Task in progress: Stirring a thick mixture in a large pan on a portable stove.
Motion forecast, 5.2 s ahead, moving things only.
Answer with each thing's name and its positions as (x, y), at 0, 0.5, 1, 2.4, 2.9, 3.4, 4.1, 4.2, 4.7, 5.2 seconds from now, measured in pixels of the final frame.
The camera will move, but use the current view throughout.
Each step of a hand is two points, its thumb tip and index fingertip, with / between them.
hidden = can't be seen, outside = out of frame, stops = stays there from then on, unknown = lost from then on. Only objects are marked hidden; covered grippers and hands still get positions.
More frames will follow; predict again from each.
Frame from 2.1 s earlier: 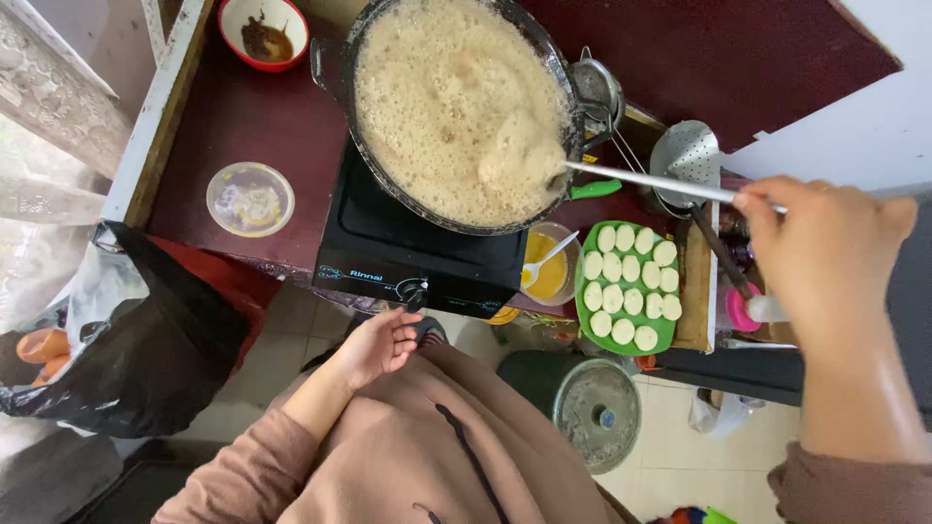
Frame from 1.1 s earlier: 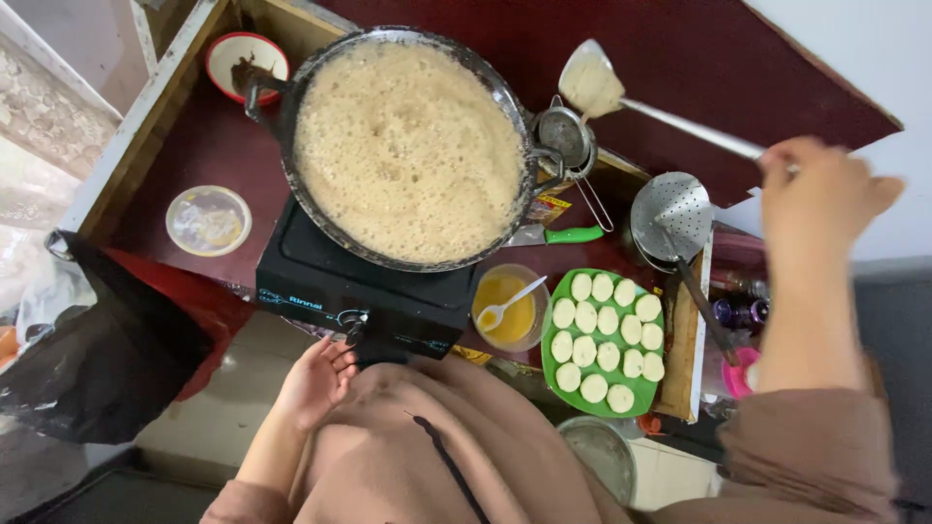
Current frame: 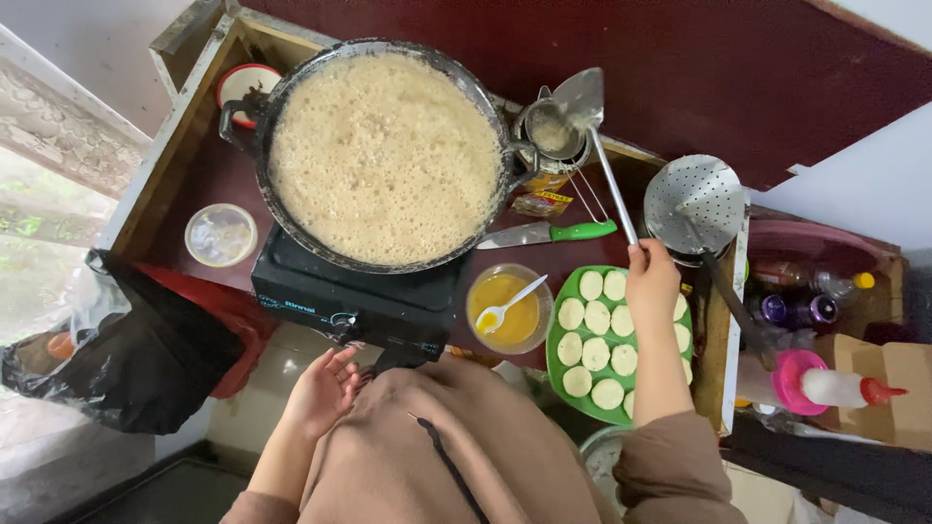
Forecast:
long-handled metal spatula: (609, 175) (528, 135) (425, 184) (562, 182) (491, 248) (555, 153) (687, 100) (675, 119) (629, 162) (616, 179)
left hand: (333, 351)/(351, 352) (335, 344)/(356, 348) (326, 345)/(347, 350) (358, 339)/(379, 351) (352, 334)/(375, 347) (338, 338)/(363, 348) (352, 351)/(378, 356) (355, 357)/(379, 358) (354, 358)/(379, 358) (350, 350)/(376, 346)
right hand: (637, 246)/(634, 249) (603, 183)/(594, 181) (487, 206)/(497, 205) (630, 184)/(633, 197) (565, 253)/(570, 264) (662, 152)/(655, 156) (781, 110)/(772, 113) (745, 144)/(745, 143) (662, 231)/(664, 228) (637, 248)/(641, 244)

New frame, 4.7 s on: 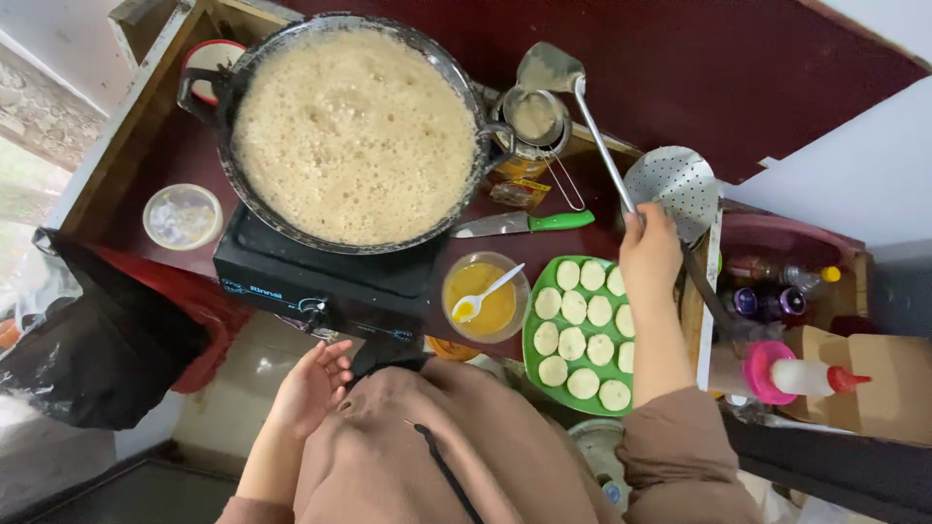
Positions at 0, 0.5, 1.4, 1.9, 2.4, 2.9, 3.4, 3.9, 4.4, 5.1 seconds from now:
long-handled metal spatula: (601, 147) (590, 165) (480, 107) (412, 176) (502, 142) (517, 133) (626, 102) (585, 158) (594, 167) (458, 82)
left hand: (323, 344)/(349, 345) (318, 337)/(346, 333) (317, 339)/(343, 341) (296, 344)/(322, 347) (295, 342)/(319, 347) (300, 337)/(324, 340) (309, 340)/(332, 343) (306, 343)/(330, 346) (333, 317)/(343, 334) (350, 326)/(342, 334)
right hand: (633, 217)/(636, 214) (610, 234)/(614, 231) (539, 154)/(539, 149) (474, 187)/(475, 190) (595, 136)/(587, 147) (598, 125)/(591, 145) (698, 123)/(691, 126) (610, 222)/(616, 216) (609, 232)/(616, 232) (504, 138)/(521, 134)

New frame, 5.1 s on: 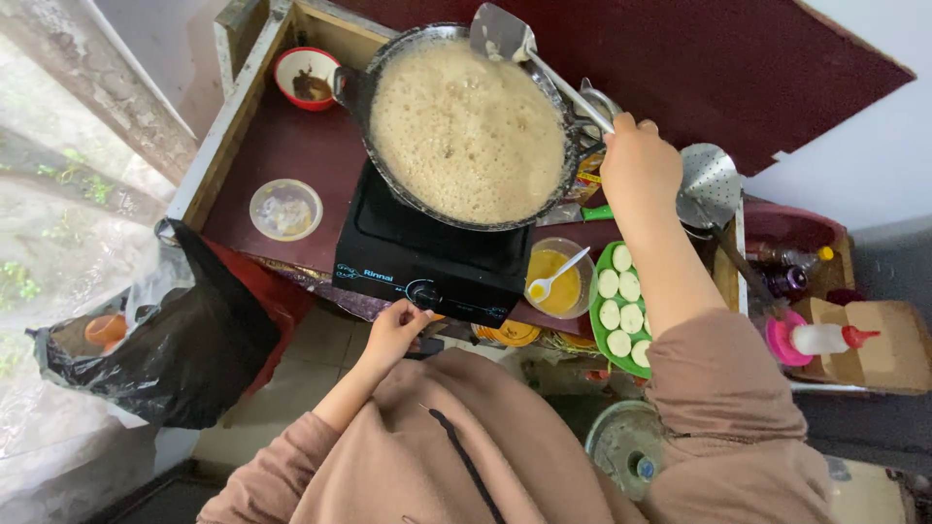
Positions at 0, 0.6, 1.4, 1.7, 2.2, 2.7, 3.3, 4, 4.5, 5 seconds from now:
long-handled metal spatula: (568, 90) (569, 74) (596, 103) (615, 94) (619, 66) (578, 100) (625, 73) (642, 43) (651, 32) (624, 61)
left hand: (432, 317)/(423, 325) (352, 360)/(358, 363) (347, 354)/(352, 358) (352, 349)/(359, 351) (386, 336)/(391, 342) (396, 344)/(402, 349) (395, 344)/(403, 347) stops
right hand: (610, 136)/(620, 134) (625, 107)/(637, 105) (619, 93)/(632, 104) (645, 77)/(660, 96) (653, 54)/(669, 50) (601, 85)/(613, 92) (651, 55)/(664, 67) (669, 32)/(686, 46) (682, 18)/(698, 33) (649, 50)/(657, 50)

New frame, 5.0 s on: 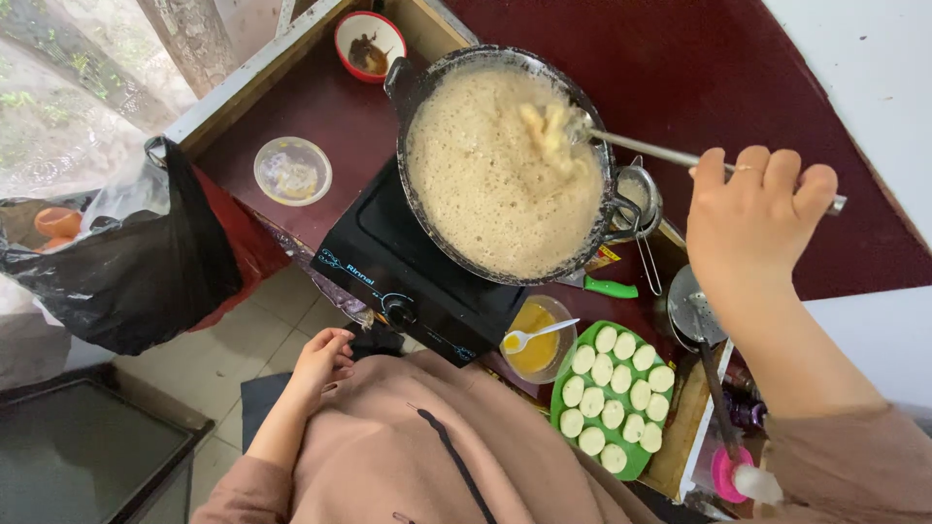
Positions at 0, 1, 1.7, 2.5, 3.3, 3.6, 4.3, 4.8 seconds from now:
long-handled metal spatula: (684, 159) (718, 194) (679, 178) (643, 191) (605, 182) (621, 179) (633, 201) (695, 166)
right hand: (713, 158)/(721, 162) (761, 208)/(774, 228) (721, 182)/(719, 198) (673, 191)/(687, 206) (641, 181)/(648, 186) (657, 180)/(666, 190) (665, 202)/(674, 213) (734, 176)/(745, 180)

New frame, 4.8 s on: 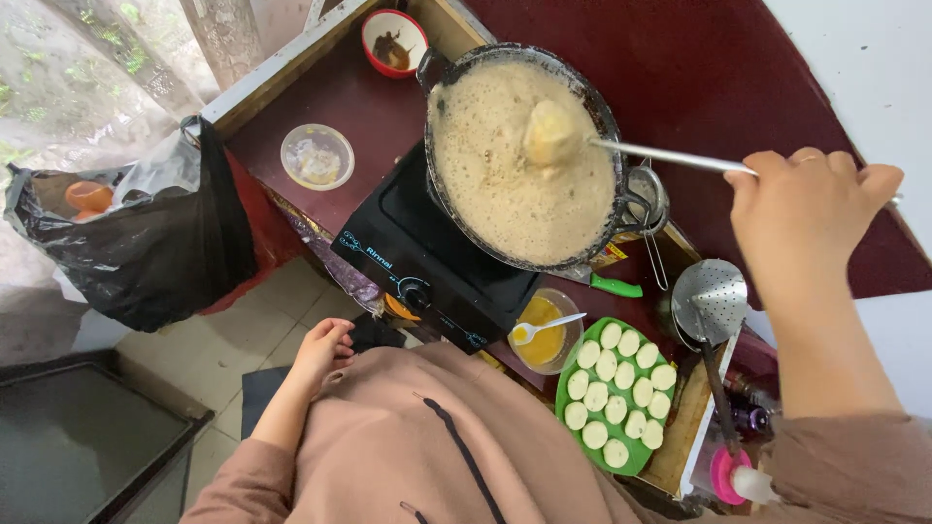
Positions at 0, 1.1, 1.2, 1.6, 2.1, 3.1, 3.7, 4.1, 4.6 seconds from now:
long-handled metal spatula: (706, 163) (636, 146) (638, 152) (627, 154) (618, 172) (620, 178) (639, 150) (645, 161) (631, 171)
left hand: (346, 324)/(352, 328) (339, 326)/(345, 329) (337, 328)/(343, 330) (335, 328)/(342, 332) (337, 326)/(340, 329) (332, 327)/(335, 330) (330, 329)/(336, 334) (329, 336)/(334, 338) (328, 338)/(332, 342)
right hand: (744, 173)/(754, 177) (695, 174)/(680, 174) (668, 151)/(678, 167) (653, 159)/(667, 169) (654, 176)/(661, 186) (648, 178)/(657, 182) (666, 157)/(683, 161) (662, 158)/(673, 164) (660, 168)/(670, 174)

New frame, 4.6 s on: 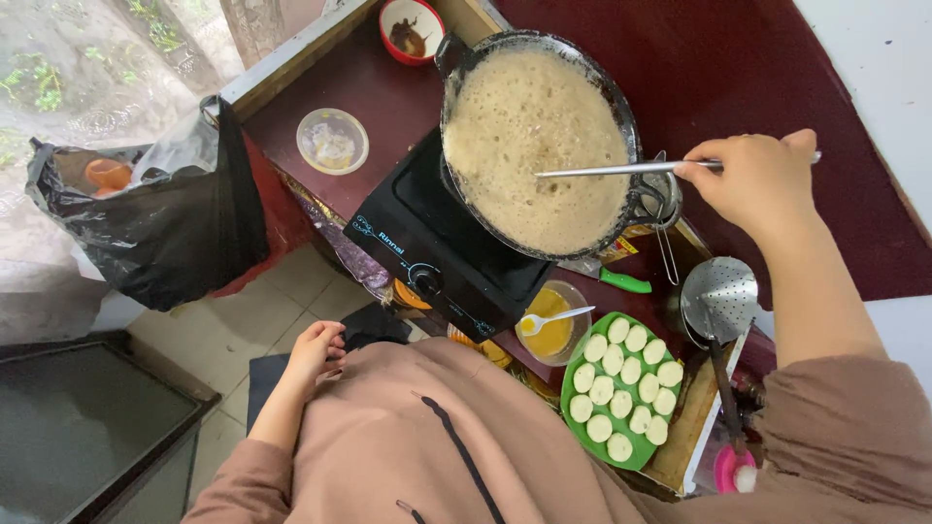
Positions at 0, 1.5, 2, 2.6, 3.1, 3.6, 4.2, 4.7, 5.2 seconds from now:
long-handled metal spatula: (648, 167) (635, 152) (711, 120) (652, 67) (661, 93) (672, 98) (691, 76) (673, 217) (664, 278)
left hand: (339, 326)/(343, 330) (342, 324)/(346, 328) (342, 322)/(345, 327) (329, 335)/(332, 339) (341, 347)/(341, 352) (345, 352)/(347, 358) (339, 342)/(342, 348) (344, 332)/(346, 335) (344, 330)/(346, 333)
right hand: (678, 164)/(688, 171) (671, 154)/(678, 158) (752, 124)/(768, 134) (699, 80)/(711, 79) (683, 84)/(694, 90) (708, 92)/(715, 101) (725, 85)/(745, 85) (718, 233)/(721, 241) (724, 311)/(726, 309)

